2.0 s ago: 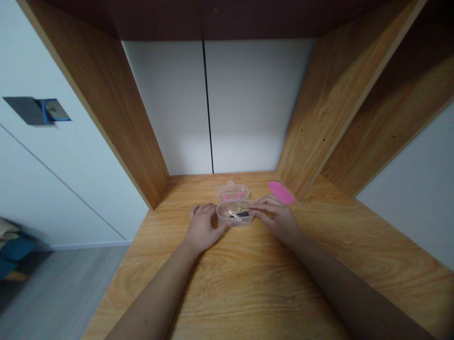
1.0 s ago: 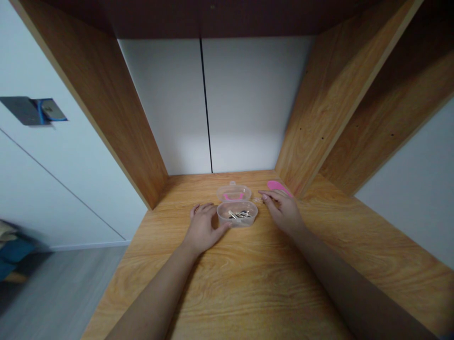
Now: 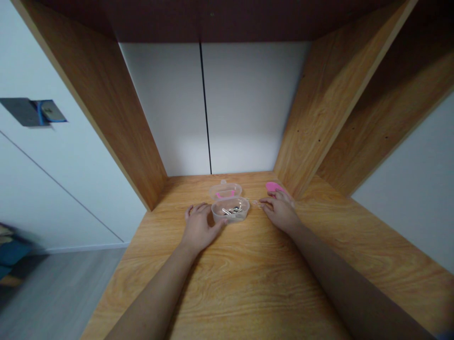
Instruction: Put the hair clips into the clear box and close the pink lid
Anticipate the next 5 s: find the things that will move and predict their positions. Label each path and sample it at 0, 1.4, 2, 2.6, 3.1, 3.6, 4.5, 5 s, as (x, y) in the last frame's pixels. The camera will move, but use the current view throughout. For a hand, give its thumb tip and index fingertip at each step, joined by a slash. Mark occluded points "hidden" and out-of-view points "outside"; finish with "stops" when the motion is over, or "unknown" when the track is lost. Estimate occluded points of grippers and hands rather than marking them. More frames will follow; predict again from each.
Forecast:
gold hair clip: (260, 204) (247, 208) (245, 210) (243, 207) stops
right hand: (263, 204)/(260, 201) (252, 208)/(249, 207) (267, 206)/(259, 203) (266, 208)/(258, 203) (264, 204)/(263, 206) (264, 204)/(263, 203) (260, 207)/(260, 208) (261, 204)/(257, 202)

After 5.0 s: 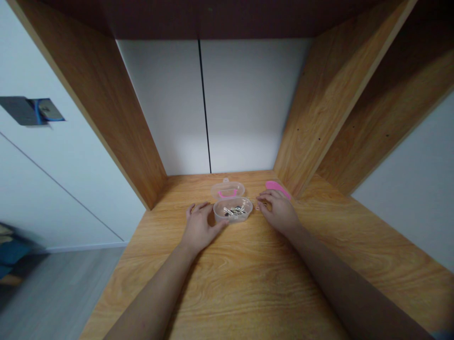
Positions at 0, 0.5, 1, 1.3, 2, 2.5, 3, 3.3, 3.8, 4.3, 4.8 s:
clear plastic box with hinged lid: (232, 205) (233, 205) (237, 210) (237, 211) (237, 211) (238, 210) (237, 211) (238, 211) (237, 211) (239, 211) (236, 208)
left hand: (227, 221)/(220, 208) (229, 223)/(221, 207) (232, 228)/(224, 210) stops
right hand: (260, 203)/(257, 201) (255, 214)/(245, 212) (255, 219)/(244, 216) (256, 222)/(242, 217) (257, 222)/(246, 222) (255, 221)/(248, 222) (256, 222)/(249, 223) (255, 222)/(248, 223) (255, 221)/(250, 224) (252, 227)/(251, 226) (249, 220)/(250, 221)

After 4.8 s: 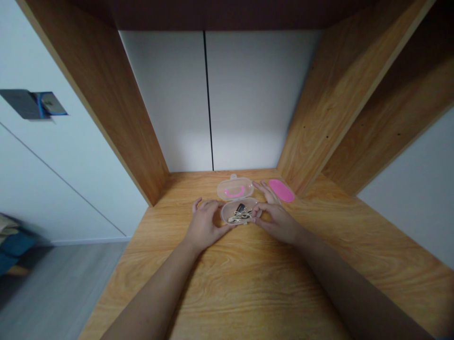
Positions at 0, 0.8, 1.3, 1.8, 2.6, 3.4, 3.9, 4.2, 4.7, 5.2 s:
clear plastic box with hinged lid: (239, 206) (231, 200) (232, 200) (233, 201) (235, 204) (236, 206) (237, 206) (237, 206) stops
pink oval inner lid: (282, 190) (282, 190) (282, 190) (283, 192) (262, 183) (239, 206) (240, 206) (241, 207) (245, 205) (240, 204)
small black ring clip: (254, 211) (269, 199) (267, 203) (268, 203) (268, 203) (268, 203) (268, 203) (268, 203) (268, 203) hidden
left hand: (235, 226)/(228, 208) (227, 218)/(219, 207) (227, 218)/(219, 207) (226, 217)/(219, 202) (226, 218)/(221, 201) (229, 221)/(223, 202) (229, 219)/(227, 198) (230, 218)/(228, 200) (229, 218)/(224, 200) (229, 218)/(222, 199)
right hand: (253, 218)/(253, 219) (269, 199)/(268, 198) (264, 205)/(265, 205) (287, 200)/(287, 203) (270, 196)/(266, 186) (253, 217)/(243, 211) (253, 218)/(238, 209) (255, 217)/(238, 208) (274, 194)/(265, 188) (266, 204)/(267, 206)

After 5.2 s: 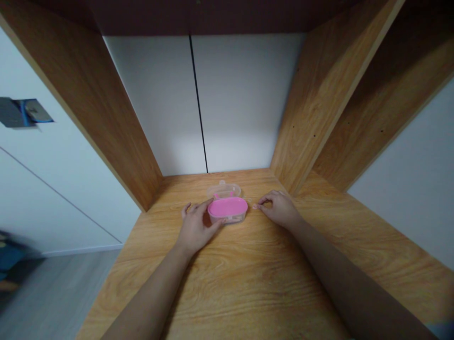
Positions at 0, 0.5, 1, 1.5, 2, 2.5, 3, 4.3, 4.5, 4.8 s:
small pale ring clip: (255, 206) (255, 206) (253, 198) (241, 208) stops
right hand: (259, 204)/(260, 206) (262, 206)/(260, 208) (257, 198)/(255, 200) (245, 208)/(239, 209) (257, 203)/(257, 202) (256, 207)/(257, 208) (252, 201)/(250, 201) (258, 199)/(253, 196) (263, 200)/(264, 198) (260, 203)/(261, 204)

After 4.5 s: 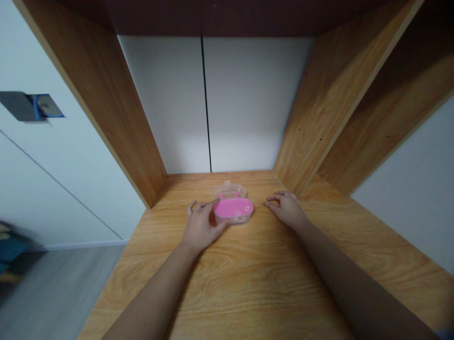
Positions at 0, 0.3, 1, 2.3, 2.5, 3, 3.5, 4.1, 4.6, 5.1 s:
small black ring clip: (266, 203) (262, 205) (248, 207) (235, 200) stops
right hand: (267, 202)/(268, 200) (264, 204)/(264, 205) (249, 207)/(250, 208) (252, 206)/(251, 199) (250, 208)/(249, 201) (260, 208)/(256, 203) (258, 206)/(258, 207) (255, 211)/(254, 211) stops

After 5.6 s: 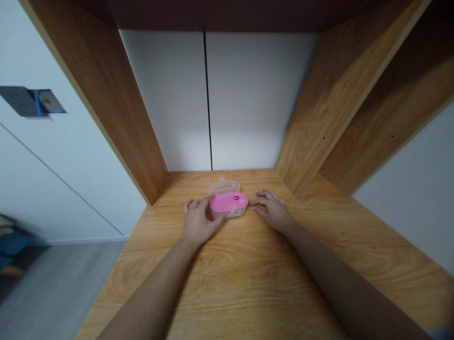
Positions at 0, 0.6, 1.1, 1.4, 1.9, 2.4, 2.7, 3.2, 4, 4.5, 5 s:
clear plastic box with hinged lid: (228, 201) (233, 205) (241, 209) (240, 209) (239, 209) (238, 209) (239, 208) (239, 208) (238, 211) stops
pink oval inner lid: (228, 202) (234, 206) (240, 212) stops
small black ring clip: (236, 197) (241, 202) (245, 206) (248, 208) (247, 208) (247, 208) (248, 207) (247, 207) hidden hidden hidden
small pale ring clip: (242, 200) (247, 206) hidden hidden hidden (253, 213) (253, 212) (252, 211) hidden hidden hidden
small pale ring clip: (251, 207) (254, 200) (244, 208) (242, 210) (241, 210) (241, 209) (241, 209) (241, 208) hidden hidden hidden
left hand: (224, 215)/(217, 198) (229, 220)/(221, 201) (235, 227)/(229, 205) (234, 227)/(228, 205) (234, 227)/(227, 205) (233, 227)/(227, 206) (234, 226)/(223, 200) (233, 225)/(218, 192) (234, 225)/(222, 195) (235, 225)/(232, 200) (237, 225)/(232, 203)
right hand: (254, 207)/(252, 205) (255, 200)/(255, 200) (247, 207)/(244, 207) (255, 216)/(249, 219) (252, 220)/(247, 220) (254, 201)/(257, 186) (253, 200)/(258, 184) (258, 198)/(259, 182) (250, 205)/(249, 206) (244, 219)/(239, 204) (240, 227)/(238, 204)

